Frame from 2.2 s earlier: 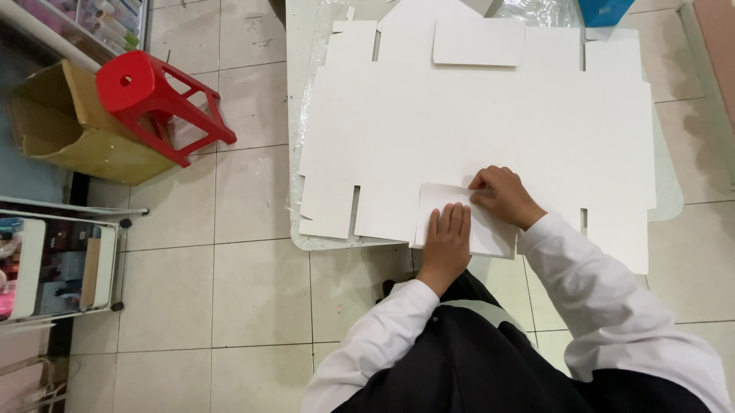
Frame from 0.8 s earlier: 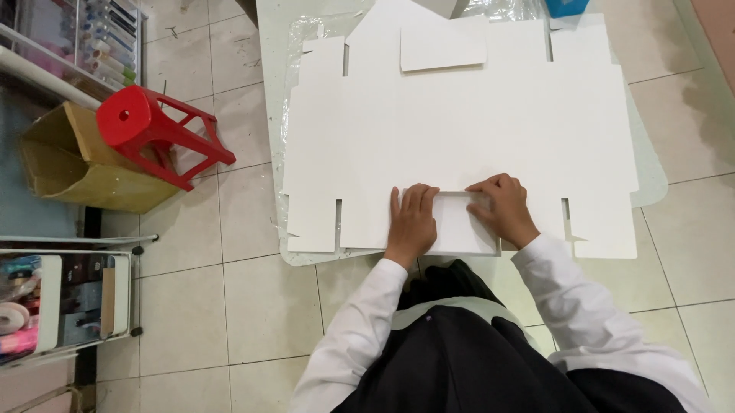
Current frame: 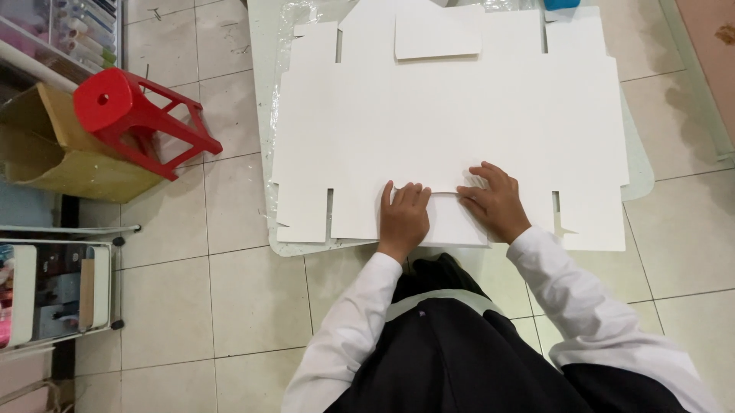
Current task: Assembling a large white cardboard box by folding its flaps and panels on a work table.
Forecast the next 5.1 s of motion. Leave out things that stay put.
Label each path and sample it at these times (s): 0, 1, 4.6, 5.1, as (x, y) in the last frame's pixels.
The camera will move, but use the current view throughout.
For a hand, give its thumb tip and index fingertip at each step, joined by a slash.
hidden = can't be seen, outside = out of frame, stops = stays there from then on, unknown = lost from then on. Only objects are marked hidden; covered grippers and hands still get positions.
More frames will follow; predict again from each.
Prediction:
large white cardboard box blank: (446, 132) (441, 132) (553, 93) (526, 122)
left hand: (419, 204)/(428, 191) (420, 203)/(426, 189) (340, 229)/(327, 220) (388, 272)/(380, 272)
right hand: (464, 198)/(462, 193) (428, 230)/(443, 197) unknown

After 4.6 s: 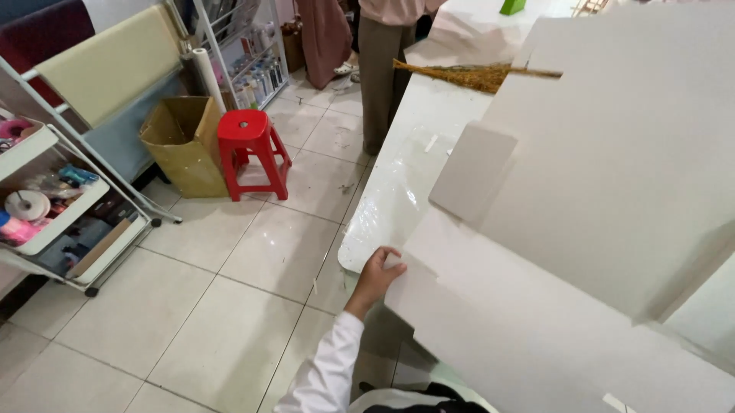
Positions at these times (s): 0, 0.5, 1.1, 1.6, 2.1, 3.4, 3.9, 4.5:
large white cardboard box blank: (597, 229) (567, 259) (549, 240) (540, 215) (537, 194) (540, 253) (530, 248) (522, 241)
left hand: (404, 267)/(396, 256) (413, 334)/(404, 333) (450, 362)/(447, 342) (464, 354)/(457, 349) (452, 316)/(442, 299) (531, 365)/(502, 336) (473, 356)/(467, 353) (441, 295)/(440, 298)

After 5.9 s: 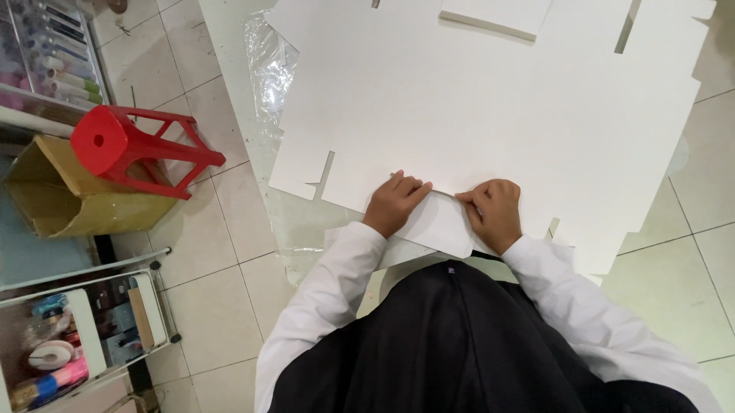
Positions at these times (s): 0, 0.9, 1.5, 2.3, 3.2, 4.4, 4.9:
large white cardboard box blank: (477, 109) (456, 123) (461, 122) (459, 117) (461, 101) (464, 106) (457, 112)
left hand: (422, 191)/(429, 185) (429, 207)/(423, 196) (411, 207)/(412, 190) (401, 236)/(383, 205) (401, 172)/(390, 185) (397, 201)/(381, 177) (396, 215)/(387, 190)
right hand: (466, 199)/(461, 200) (451, 214)/(454, 206) (469, 217)/(467, 193) (483, 202)/(483, 196) (478, 209)/(467, 191) (459, 226)/(479, 200) (456, 238)/(487, 203)

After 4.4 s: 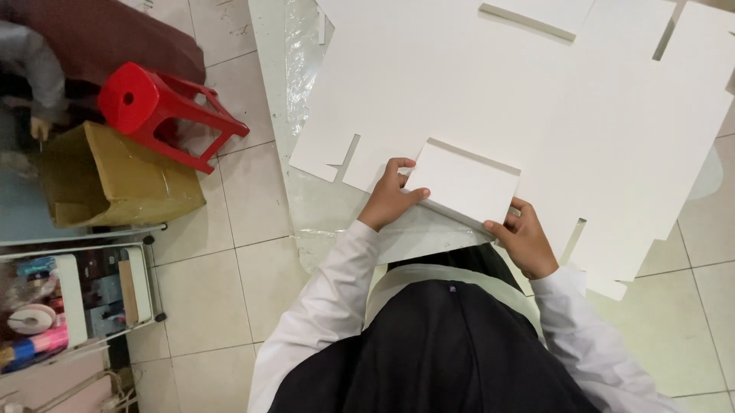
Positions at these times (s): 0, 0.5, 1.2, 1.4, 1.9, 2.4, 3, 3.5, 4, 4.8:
large white cardboard box blank: (505, 103) (498, 108) (491, 107) (491, 107) (499, 108) (496, 112) (509, 111) (508, 90) stops
left hand: (423, 192)/(408, 167) (422, 206)/(416, 179) (422, 206)/(422, 187) (422, 206)/(422, 186) (435, 219)/(421, 191) (436, 226)/(419, 186) (445, 197)/(437, 159) (436, 169)/(421, 134) (436, 149)/(414, 114) (449, 158)/(402, 110)
right hand: (485, 224)/(506, 201) (479, 236)/(513, 204) (472, 235)/(502, 197) (473, 234)/(508, 184) (472, 235)/(512, 179) (482, 241)/(527, 191) (532, 224)/(544, 207) (523, 182)/(533, 194) (529, 236)/(527, 195) (502, 181)/(544, 137)

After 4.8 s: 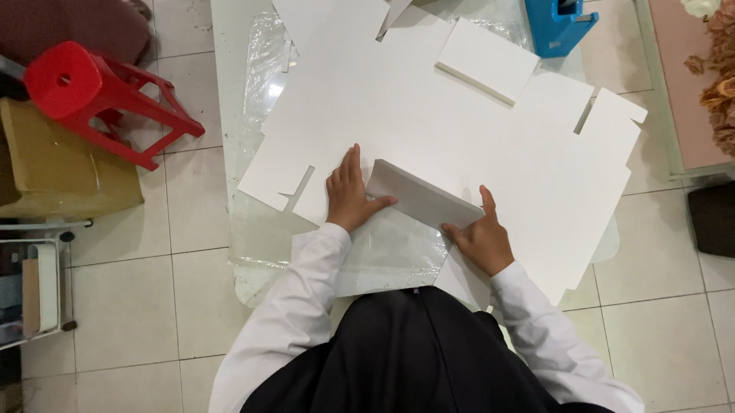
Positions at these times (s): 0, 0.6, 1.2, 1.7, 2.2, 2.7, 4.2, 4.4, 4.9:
large white cardboard box blank: (450, 143) (445, 146) (439, 133) (432, 131) (434, 136) (435, 138) (444, 145) (449, 152) (451, 178)
left hand: (397, 199)/(356, 147) (402, 205)/(374, 172) (420, 212)/(371, 182) (420, 209)/(371, 177) (419, 211)/(369, 174) (420, 211)/(370, 175) (279, 182)/(257, 170) (290, 169)/(262, 170) (256, 178)/(249, 169)
right hand: (443, 226)/(483, 191) (522, 169)/(513, 153) (483, 65)/(504, 33) (480, 95)/(482, 71) (451, 131)/(456, 110) (448, 103)/(451, 97) (583, 269)/(611, 266) (589, 271)/(587, 268) (603, 297)/(609, 279)

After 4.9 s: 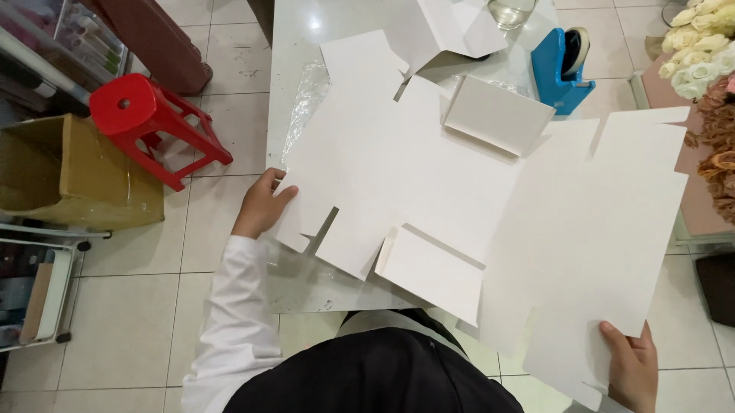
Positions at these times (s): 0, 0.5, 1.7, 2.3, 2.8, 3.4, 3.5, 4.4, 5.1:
large white cardboard box blank: (465, 201) (457, 207) (474, 179) (450, 196) (448, 190) (477, 230) (471, 221) (457, 203) (454, 198)
left hand: (294, 187)/(287, 180) (277, 243)/(270, 235) (395, 335)/(370, 355) (372, 347)/(344, 330) (481, 373)/(451, 308) (478, 378)/(467, 354) (475, 379)/(454, 345) (441, 348)/(444, 340) (438, 336)/(440, 298)
right hand: (606, 323)/(612, 308) (619, 329)/(628, 316) (508, 355)/(500, 316) (566, 323)/(569, 310) (566, 324)/(565, 306) outside outside (527, 339)/(525, 329) (502, 323)/(506, 296)

